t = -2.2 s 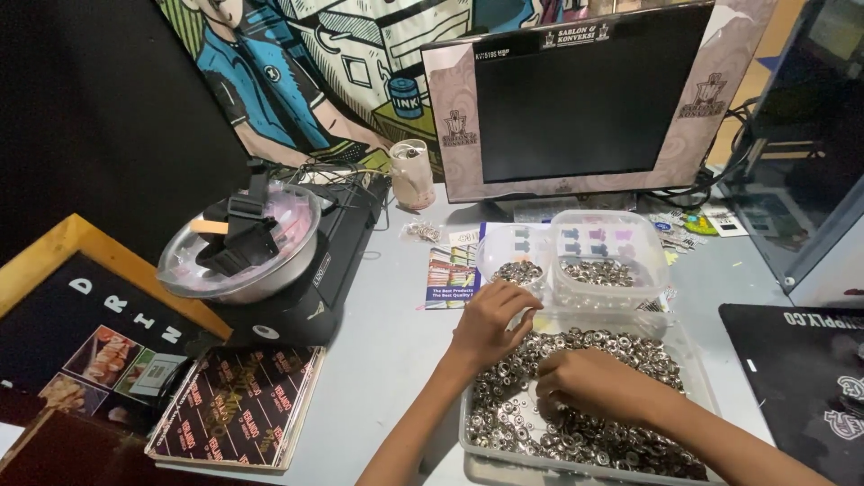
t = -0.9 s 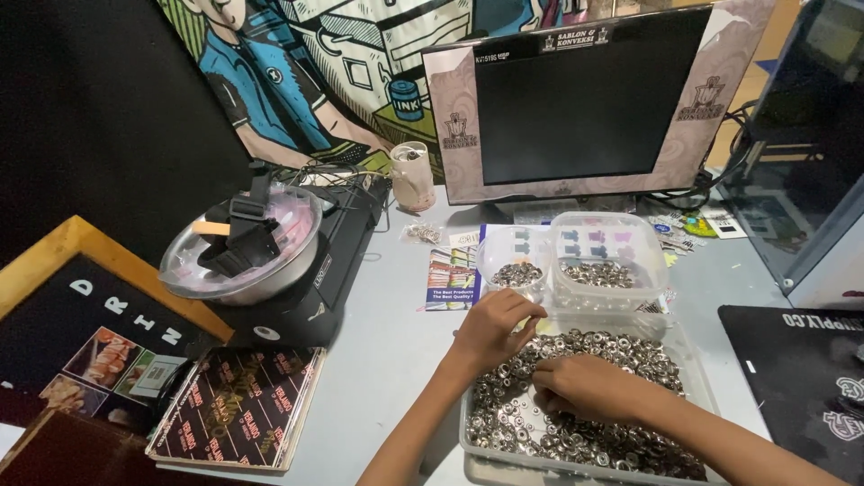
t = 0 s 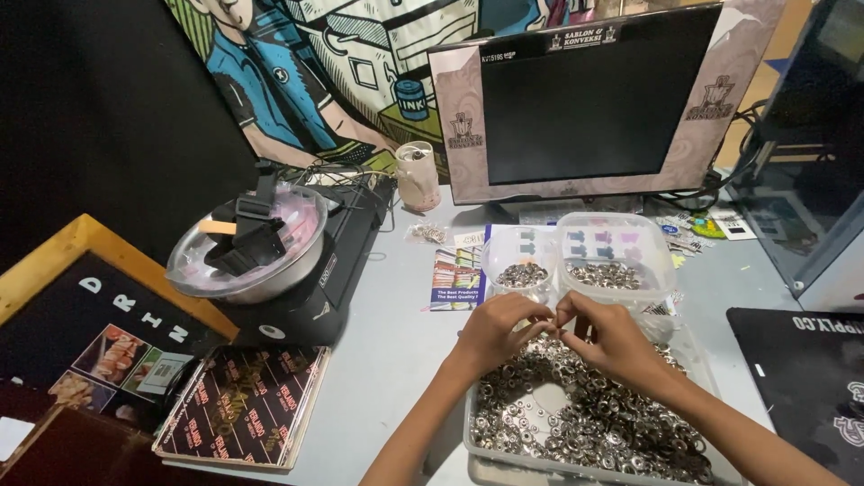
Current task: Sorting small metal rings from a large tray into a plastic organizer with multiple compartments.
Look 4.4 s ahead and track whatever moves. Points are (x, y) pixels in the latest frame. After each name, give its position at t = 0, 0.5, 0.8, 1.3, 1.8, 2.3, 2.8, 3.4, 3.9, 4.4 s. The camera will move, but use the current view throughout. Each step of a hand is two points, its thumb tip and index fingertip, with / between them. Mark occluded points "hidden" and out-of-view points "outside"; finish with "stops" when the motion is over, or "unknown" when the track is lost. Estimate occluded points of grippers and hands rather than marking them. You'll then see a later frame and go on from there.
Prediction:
small silver metal ring: (556, 323) (553, 318) (510, 284) hidden hidden hidden hidden hidden hidden hidden
left hand: (549, 322)/(550, 316) (545, 323)/(550, 315) (503, 286)/(505, 282) (514, 296)/(518, 292) (530, 305)/(527, 297) (534, 311)/(535, 302) (537, 312)/(539, 304) (548, 319)/(546, 316) (545, 316)/(544, 313) (506, 282)/(509, 272)
right hand: (563, 344)/(560, 325) (569, 333)/(568, 323) (567, 329)/(563, 320) (563, 362)/(539, 347) (542, 413)/(545, 405) (544, 409)/(544, 416) (539, 403)/(545, 402) (560, 338)/(554, 328) (566, 332)/(564, 321) (596, 350)/(587, 334)

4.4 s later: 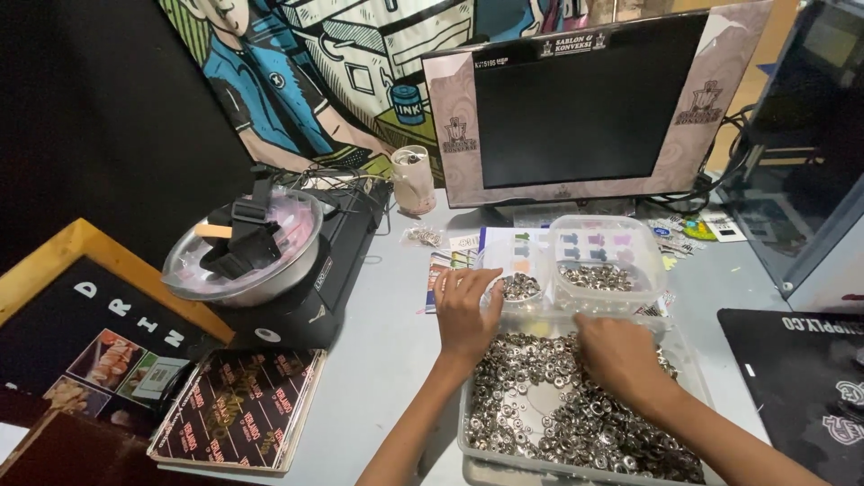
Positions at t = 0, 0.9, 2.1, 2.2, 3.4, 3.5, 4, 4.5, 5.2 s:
small silver metal ring: hidden hidden hidden hidden hidden (545, 347) (552, 328) (543, 328) (581, 290)
left hand: (500, 283)/(503, 273) (504, 290)/(508, 280) (505, 293)/(510, 283) (505, 293)/(511, 282) (525, 309)/(532, 302) (531, 313)/(537, 310) (546, 331)/(552, 314) (539, 328)/(545, 321) (543, 343)/(542, 337)
right hand: (590, 350)/(580, 335) (550, 364)/(536, 355) (548, 422)/(537, 411) (549, 420)/(545, 412) (554, 359)/(544, 349) (552, 354)/(545, 347) (556, 336)/(554, 324) (553, 340)/(552, 327) (586, 297)/(578, 293)

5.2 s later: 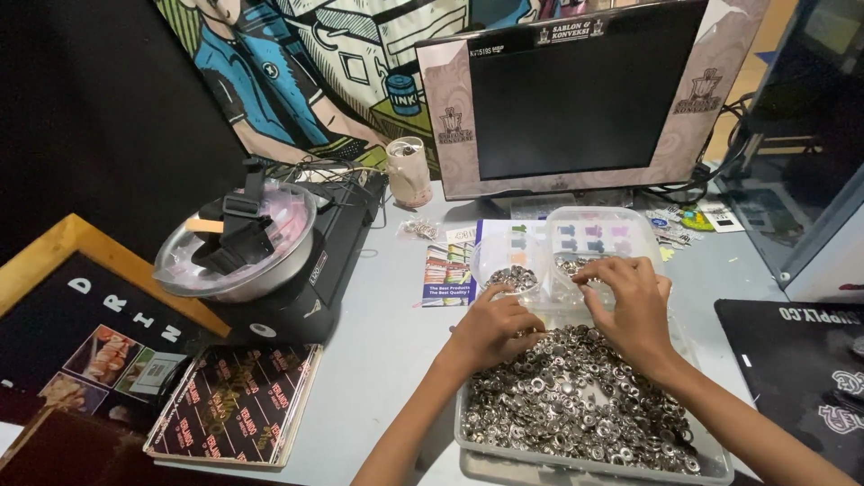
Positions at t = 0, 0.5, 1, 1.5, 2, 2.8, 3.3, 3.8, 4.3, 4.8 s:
small silver metal ring: hidden hidden hidden hidden hidden hidden (551, 342) (547, 329) (502, 282) hidden
left hand: (540, 335)/(540, 330) (540, 335)/(541, 333) (518, 351)/(529, 342) (523, 354)/(525, 343) (515, 344)/(523, 338) (513, 341)/(531, 332) (541, 351)/(541, 337) (540, 329)/(540, 323) (506, 283)/(501, 282) (508, 283)/(502, 277)
right hand: (584, 289)/(576, 284) (593, 275)/(589, 261) (554, 341)/(542, 327) (573, 365)/(568, 357) (543, 366)/(543, 368) (551, 357)/(552, 356) (562, 344)/(554, 342) (558, 336)/(550, 323) (554, 358)/(534, 350) (542, 404)/(533, 393)

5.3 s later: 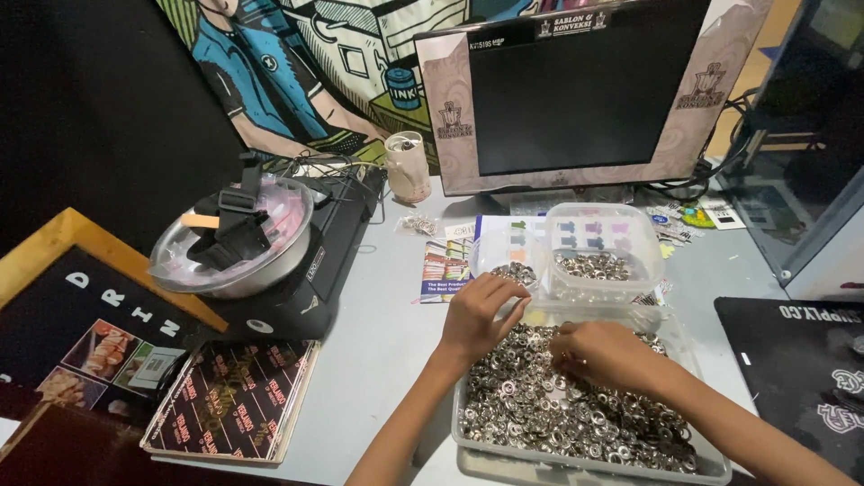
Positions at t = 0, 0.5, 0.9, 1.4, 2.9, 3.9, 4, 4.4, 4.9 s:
left hand: (528, 302)/(527, 299) (529, 306)/(527, 303) (532, 312)/(533, 312) (535, 327)/(533, 323) (537, 330)/(534, 325) (542, 326)/(545, 320) (541, 325)/(544, 320) stops
right hand: (560, 369)/(562, 370) (561, 449)/(537, 429) (571, 356)/(556, 349) (559, 361)/(549, 348) (554, 372)/(545, 367) (559, 332)/(551, 319) (561, 332)/(551, 323) (562, 330)/(547, 321) (592, 289)/(585, 258)

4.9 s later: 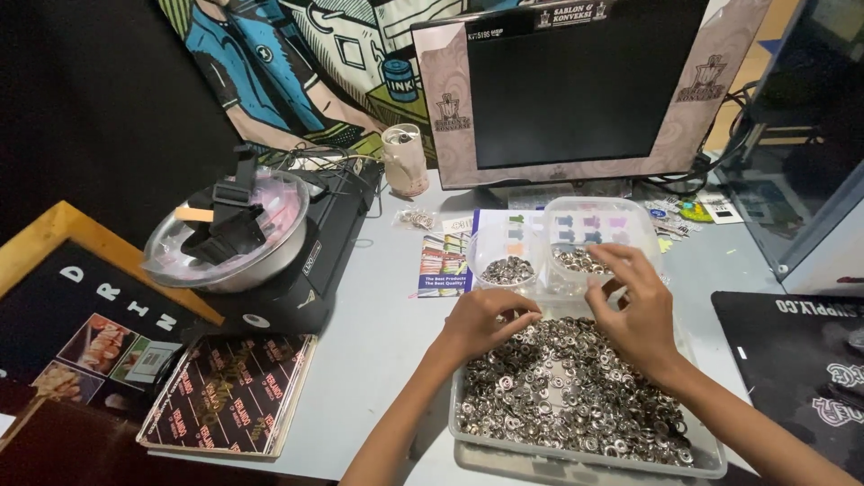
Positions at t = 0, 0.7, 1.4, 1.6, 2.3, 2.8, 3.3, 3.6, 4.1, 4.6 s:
left hand: (537, 316)/(539, 308) (534, 329)/(537, 324) (533, 335)/(535, 329) (538, 338)/(541, 330) (531, 352)/(538, 344) (529, 351)/(537, 348) (528, 357)/(531, 353) (525, 353)/(529, 349) stops
right hand: (591, 283)/(585, 251) (572, 345)/(561, 331) (561, 355)/(544, 340) (561, 340)/(546, 332) (593, 292)/(585, 259) (574, 345)/(562, 346) (587, 351)/(565, 340) (585, 354)/(565, 342) (587, 352)/(564, 344) (559, 347)/(541, 335)

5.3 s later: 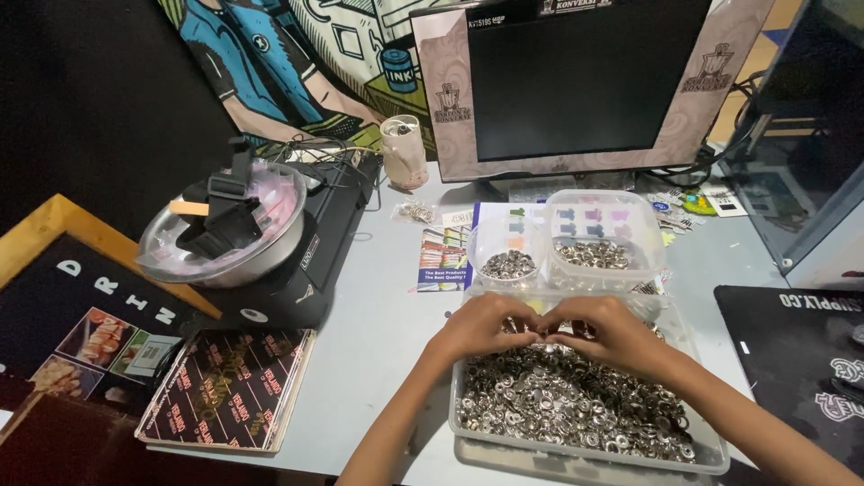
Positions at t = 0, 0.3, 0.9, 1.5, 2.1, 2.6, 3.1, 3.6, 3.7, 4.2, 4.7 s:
small silver metal ring: (541, 336) (543, 330) (548, 332) (597, 261) hidden hidden hidden hidden hidden hidden hidden
right hand: (549, 337)/(539, 330) (554, 331)/(542, 321) (555, 337)/(549, 327) (601, 267)/(594, 257) (565, 325)/(552, 318) (579, 347)/(564, 336) (589, 309)/(586, 299) (593, 331)/(582, 321) (590, 333)/(582, 321) (574, 332)/(567, 320) (567, 332)/(560, 320)

